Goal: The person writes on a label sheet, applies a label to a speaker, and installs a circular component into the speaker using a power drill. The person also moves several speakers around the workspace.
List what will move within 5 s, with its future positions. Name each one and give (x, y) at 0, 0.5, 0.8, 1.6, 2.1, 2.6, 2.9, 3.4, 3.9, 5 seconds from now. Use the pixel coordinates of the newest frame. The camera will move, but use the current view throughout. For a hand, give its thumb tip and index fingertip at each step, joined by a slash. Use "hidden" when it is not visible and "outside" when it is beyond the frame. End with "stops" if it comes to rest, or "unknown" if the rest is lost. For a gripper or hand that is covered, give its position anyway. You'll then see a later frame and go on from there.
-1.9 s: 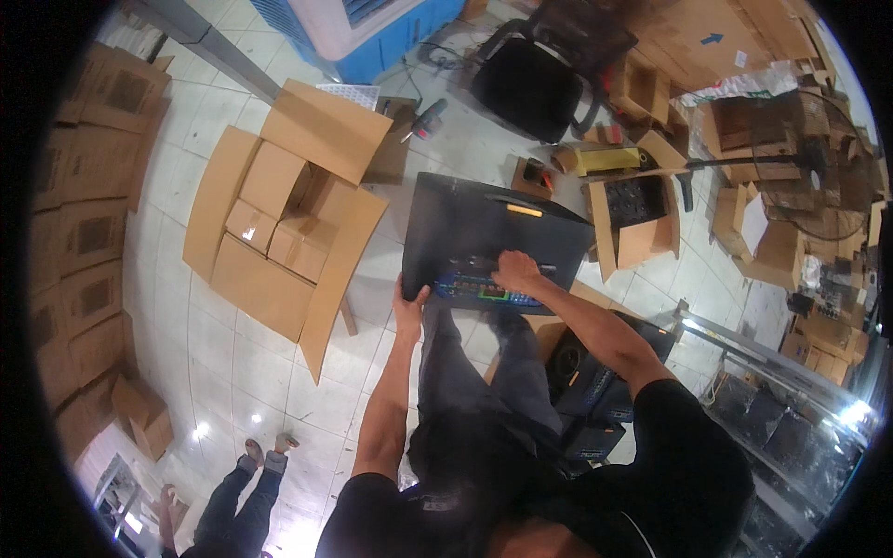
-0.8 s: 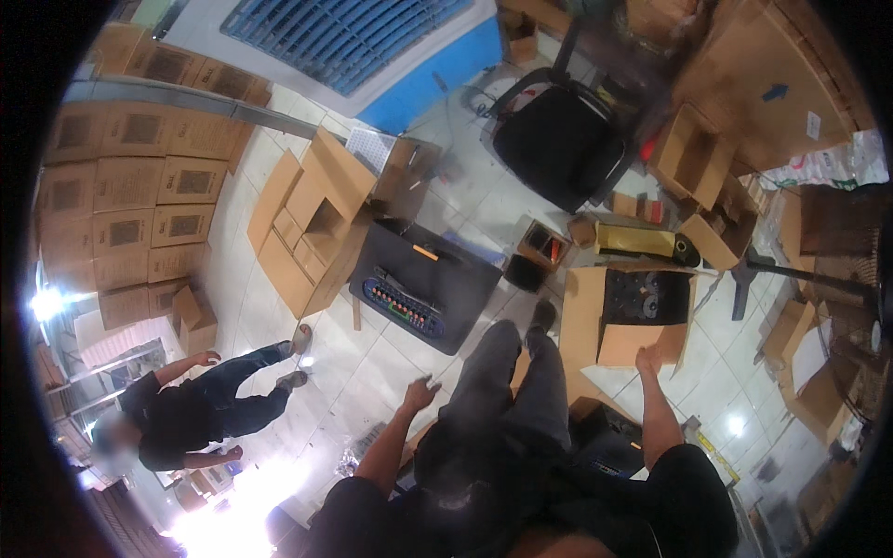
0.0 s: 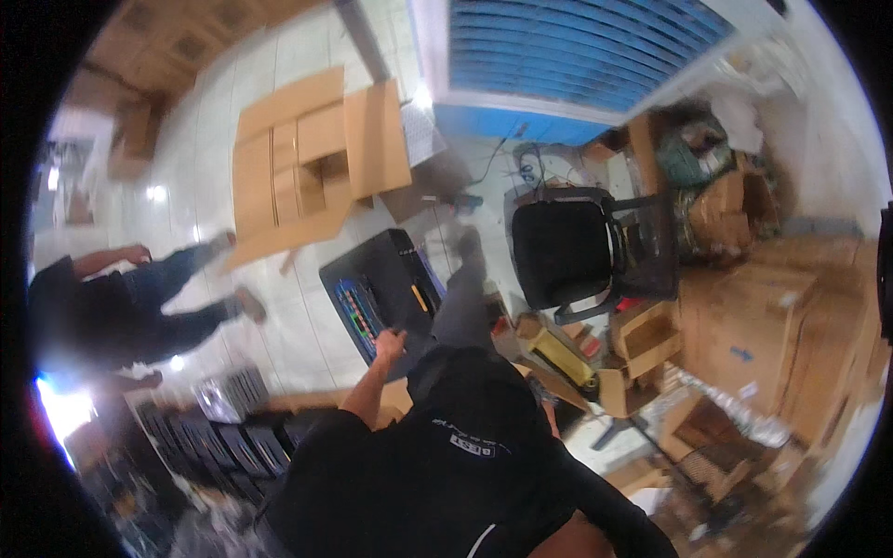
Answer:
round black and silver tweeter: hidden hidden hidden hidden hidden hidden hidden hidden (534, 381) (555, 405)
left hand: (408, 334)/(402, 334) (426, 305)/(428, 308) (462, 339)/(467, 342) (499, 296)/(492, 302) (531, 290)/(526, 304) (535, 391)/(540, 391) (551, 387)/(557, 398) (551, 399)/(553, 405) (538, 383)/(535, 386) (542, 410)/(549, 411)
right hand: (531, 402)/(530, 406) (567, 252)/(584, 266) (544, 224)/(569, 228) (572, 221)/(580, 206) (595, 190)/(596, 174) (468, 245)/(464, 246) (472, 258)/(462, 263) (486, 239)/(474, 242) (487, 239)/(478, 237) (477, 227)/(468, 226)

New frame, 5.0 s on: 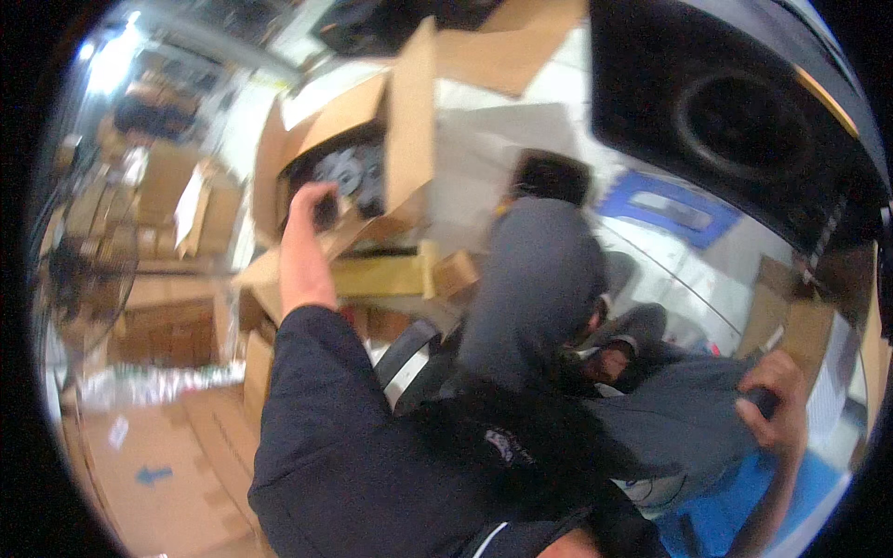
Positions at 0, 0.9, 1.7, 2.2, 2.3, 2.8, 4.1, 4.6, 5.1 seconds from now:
round black and silver tweeter: (326, 212) (651, 163) (676, 165) (671, 240) (665, 247) (660, 236) (636, 175) (649, 181) (648, 179)
left hand: (336, 190)/(330, 198) (659, 95)/(693, 86) (722, 200)/(709, 100) (713, 226)/(713, 189) (704, 225)/(696, 200) (711, 171)/(720, 203) (628, 95)/(698, 160) (655, 94)/(716, 165) (635, 93)/(697, 159)
right hand: (735, 408)/(750, 393) (736, 264)/(774, 130) (749, 221)/(748, 186) (731, 252)/(739, 230) (731, 254)/(738, 229) (771, 253)/(787, 232) (705, 292)/(709, 274) (710, 282)/(719, 264) (711, 269)/(724, 258)

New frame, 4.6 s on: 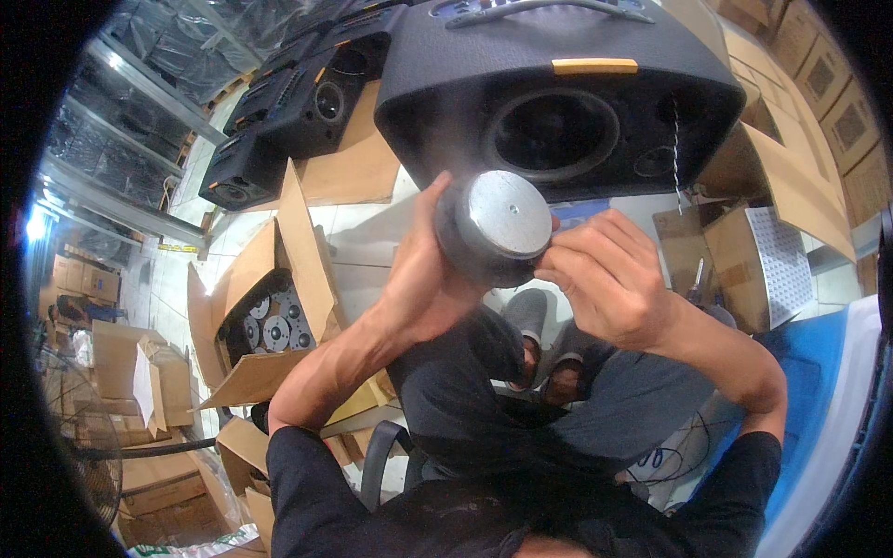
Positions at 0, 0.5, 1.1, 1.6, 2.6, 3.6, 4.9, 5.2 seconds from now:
round black and silver tweeter: (497, 226) (497, 225) (500, 213) (694, 18) (683, 52) stops
twisted black and white wire: (677, 156) (677, 156) (677, 156) (677, 156) (677, 156) hidden (666, 133) (643, 130)
left hand: (439, 171)/(521, 189) (432, 175)/(511, 191) (428, 174)/(500, 174) (609, 69)/(603, 50) (654, 77)/(633, 15) (680, 207)/(681, 206) (661, 191)/(677, 187) (659, 181)/(669, 174)
right hand: (560, 279)/(554, 263) (556, 269)/(556, 255) (506, 288)/(504, 123) (712, 85)/outside (727, 101)/(693, 33) (707, 214)/(702, 232) (699, 267)/(692, 278) (675, 265)/(676, 263)

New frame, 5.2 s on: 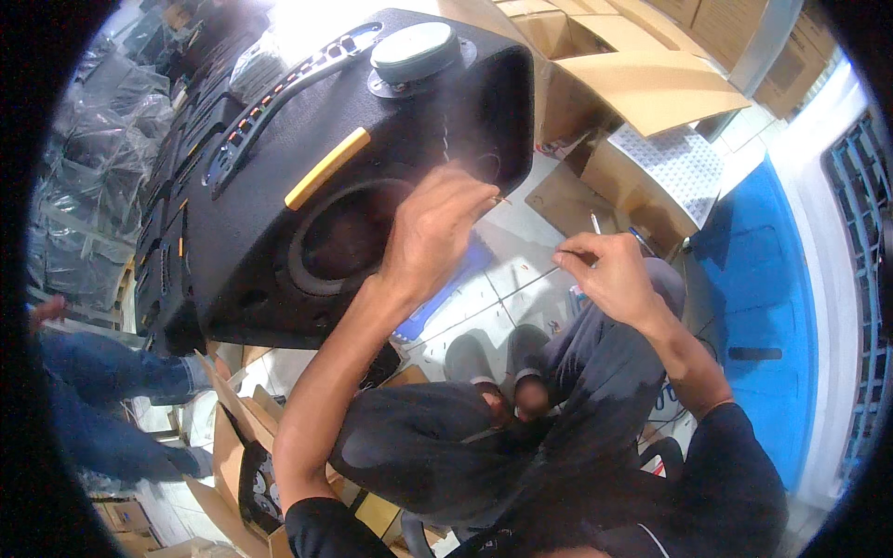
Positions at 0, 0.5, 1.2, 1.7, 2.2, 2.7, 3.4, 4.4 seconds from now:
twisted black and white wire: (451, 156) (497, 189) (495, 179) (465, 160) (471, 163) (500, 169) (493, 179) (511, 139)
left hand: (490, 203)/(495, 190) (501, 204)/(500, 189) (493, 195)/(499, 147) (496, 200)/(497, 150) (493, 200)/(497, 170) (486, 192)/(487, 180) (480, 173)/(473, 155) (468, 191)/(474, 176)
right hand: (560, 261)/(561, 256) (531, 213)/(527, 202) (528, 202)/(526, 193) (527, 199)/(534, 197) (530, 194)/(532, 191) (551, 168)/(548, 165) (542, 199)/(541, 198) (579, 140)/(571, 142)

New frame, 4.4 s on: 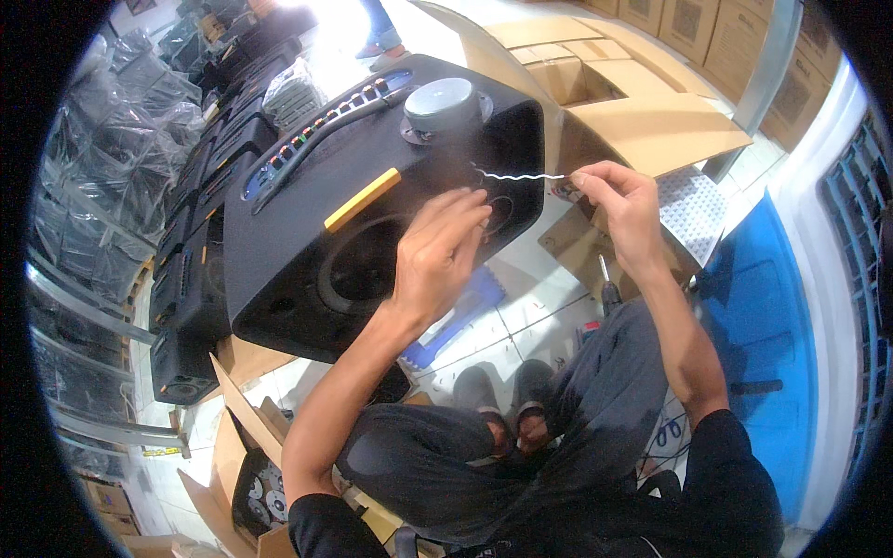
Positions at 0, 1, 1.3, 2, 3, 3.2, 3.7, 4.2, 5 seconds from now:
round black and silver tweeter: (444, 112) (444, 112) (440, 103) (478, 77) (428, 364) (447, 381) (458, 383) (466, 377) (469, 379)
twisted black and white wire: (519, 177) (483, 208) (480, 209) (484, 216) (494, 213) stops
left hand: (478, 223)/(483, 209) (468, 214)/(472, 196) (467, 223)/(472, 206) (462, 204)/(464, 193) (387, 358)/(414, 338) (412, 384)/(428, 357) (442, 400)/(438, 360) (476, 401)/(447, 359) (481, 400)/(454, 368)
right hand: (579, 179)/(573, 181) (545, 160)/(542, 120) (468, 122)/(428, 58) (438, 83)/(499, 84) (536, 318)/(521, 280) (520, 359)/(506, 346) (515, 373)/(507, 364) stops

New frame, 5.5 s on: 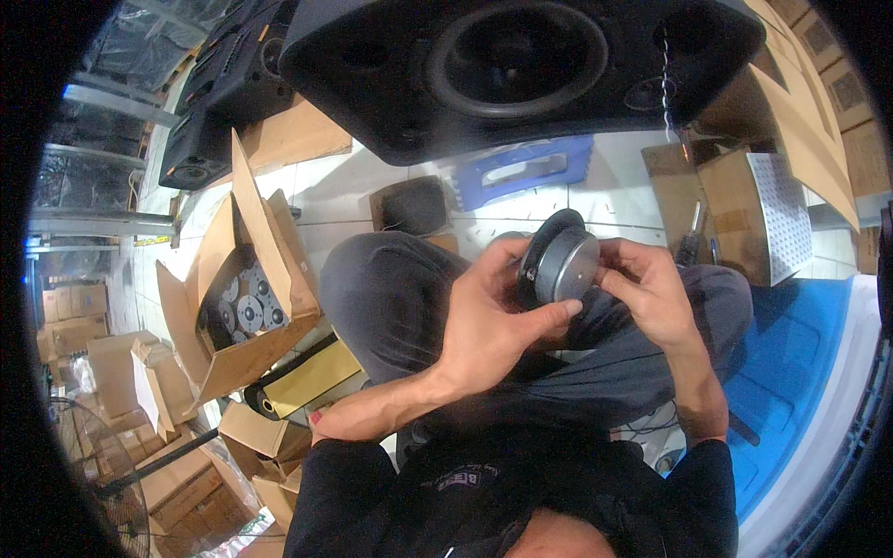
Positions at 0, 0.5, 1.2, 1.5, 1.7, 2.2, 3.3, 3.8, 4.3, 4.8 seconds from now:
round black and silver tweeter: (560, 261) (561, 265) (522, 270) (521, 270) (516, 254) (587, 158) outside outside stops
twisted black and white wire: (667, 95) (667, 95) (667, 95) (667, 95) (667, 95) (663, 90) (748, 61) stops
left hand: (573, 306)/(546, 248) (568, 309)/(544, 249) (487, 254)/(533, 248) (486, 242)/(524, 247) (486, 235)/(512, 230) (580, 135)/(590, 136) outside outside outside outside
right hand: (596, 274)/(581, 257) (595, 269)/(584, 257) (587, 326)/(572, 287) (590, 323)/(574, 277) (611, 278)/(599, 252) (671, 160)/(679, 156) (744, 16)/(740, 4) (739, 13)/(729, 7) (747, 17)/(743, 7) (745, 22)/(752, 11)

